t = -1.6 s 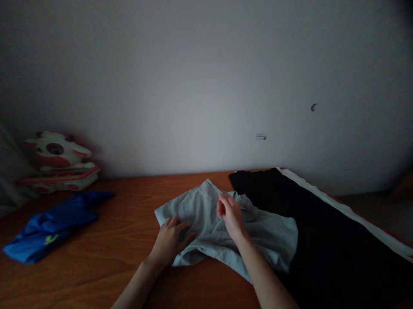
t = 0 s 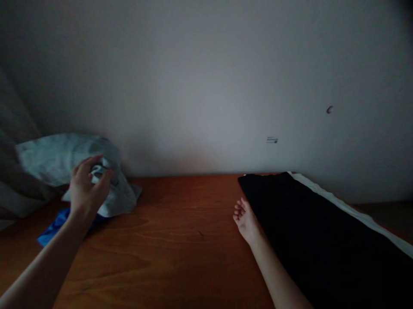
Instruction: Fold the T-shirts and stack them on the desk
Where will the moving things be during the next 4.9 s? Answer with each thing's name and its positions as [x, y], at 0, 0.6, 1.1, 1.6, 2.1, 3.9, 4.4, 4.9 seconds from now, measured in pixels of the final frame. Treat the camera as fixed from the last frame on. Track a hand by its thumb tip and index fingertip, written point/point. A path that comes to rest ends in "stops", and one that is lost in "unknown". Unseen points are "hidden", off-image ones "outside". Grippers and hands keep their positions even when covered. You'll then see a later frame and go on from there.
gray T-shirt: [81, 163] [97, 210] stops
plain black T-shirt: [316, 240] [316, 240] [316, 240] [316, 240] [337, 249] [211, 212] [208, 235] [189, 243]
left hand: [112, 169]/[102, 157] [202, 228]/[205, 230] [201, 235]/[205, 238] [201, 235]/[204, 238] [200, 235]/[204, 239] [193, 233]/[197, 222] [175, 216]/[180, 211] [168, 211]/[166, 211]
right hand: [241, 199]/[239, 204] [267, 203]/[264, 203] [299, 214]/[281, 209] [279, 205]/[272, 202] [260, 212]/[253, 202] [239, 200]/[237, 222] [222, 212]/[227, 210] [213, 220]/[217, 217]

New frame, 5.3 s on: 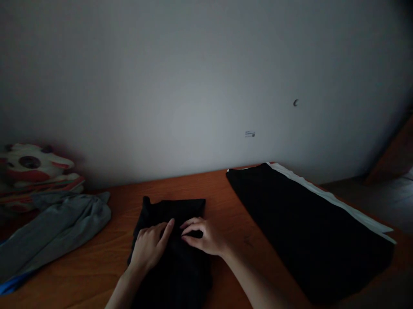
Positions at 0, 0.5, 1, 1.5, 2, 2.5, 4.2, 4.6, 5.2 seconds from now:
plain black T-shirt: [173, 253] [167, 266] [169, 258] [161, 272] [166, 271] [195, 250] [153, 251] [123, 238] [85, 221]
left hand: [170, 228]/[176, 225] [185, 231]/[183, 235] [160, 215]/[165, 213] [183, 248]/[186, 240] [163, 254]/[170, 254] [178, 232]/[173, 218] unknown
right hand: [183, 238]/[179, 238] [182, 230]/[182, 248] [179, 248]/[184, 215] [177, 248]/[182, 227] [185, 230]/[187, 231] [234, 193]/[233, 190] [183, 224]/[181, 215] [206, 205]/[202, 209] [256, 204]/[247, 194]

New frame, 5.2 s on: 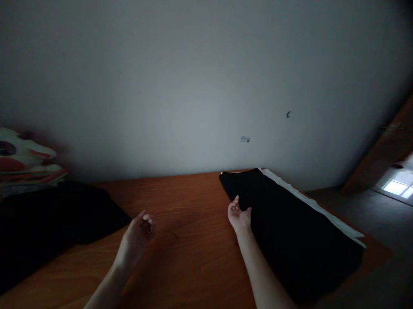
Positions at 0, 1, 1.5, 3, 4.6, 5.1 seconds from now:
plain black T-shirt: [294, 232] [259, 224] [227, 230] [186, 258] hidden [62, 221]
left hand: [142, 216]/[144, 218] [166, 221]/[167, 219] [189, 249]/[191, 231] [147, 237]/[137, 243] unknown
right hand: [247, 207]/[240, 197] [196, 202]/[182, 223] [219, 194]/[220, 193] [186, 226]/[188, 218] [198, 210]/[199, 207] [241, 197]/[230, 199]

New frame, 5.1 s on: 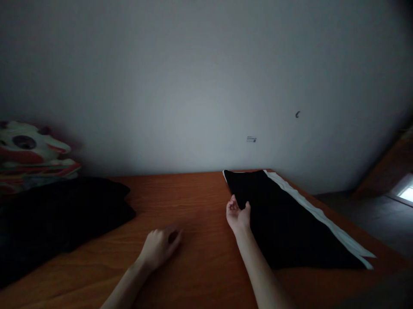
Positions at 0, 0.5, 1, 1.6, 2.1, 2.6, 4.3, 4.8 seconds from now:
black T-shirt with white trim and red logo: [287, 225] [287, 225] [283, 226] [281, 226] [282, 230] [197, 248] [189, 211] [185, 220]
left hand: [182, 228]/[176, 239] [188, 236]/[184, 246] [188, 236]/[184, 245] [188, 237]/[184, 247] [190, 233]/[187, 236] [176, 219]/[172, 210] [109, 209]/[122, 200] [178, 240]/[163, 203]
right hand: [247, 197]/[235, 199] [248, 195]/[238, 196] [245, 198]/[233, 195] [236, 203]/[240, 200] [249, 191]/[245, 184] [216, 197]/[219, 196] [240, 194]/[238, 193] [211, 201]/[202, 207]

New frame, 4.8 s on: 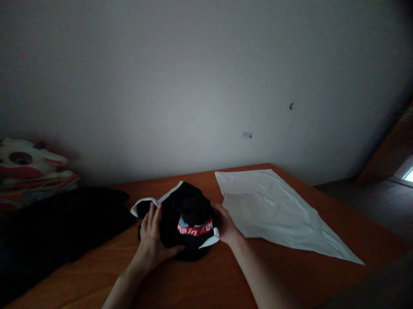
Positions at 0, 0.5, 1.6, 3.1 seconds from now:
black T-shirt with white trim and red logo: [184, 221] [171, 223] [60, 205] [63, 222]
white T-shirt: [277, 210] [277, 210] [277, 210] [261, 222]
left hand: [180, 241]/[162, 206] [158, 220]/[158, 212] [35, 198]/[6, 180] [183, 229]/[185, 223]
right hand: [209, 200]/[201, 207] [194, 216]/[194, 205] [193, 218]/[193, 213] [229, 204]/[236, 200]

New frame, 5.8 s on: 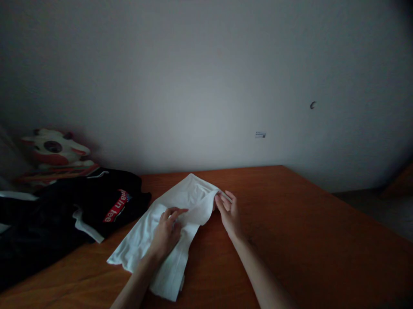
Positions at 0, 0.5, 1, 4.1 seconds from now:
white T-shirt: [174, 223] [173, 226] [174, 226] [88, 210]
left hand: [180, 223]/[188, 213] [197, 235]/[193, 230] [173, 213]/[178, 217] [46, 179]/[27, 171]
right hand: [218, 199]/[223, 194] [204, 214]/[207, 214] [196, 216]/[198, 217] [219, 202]/[218, 201]

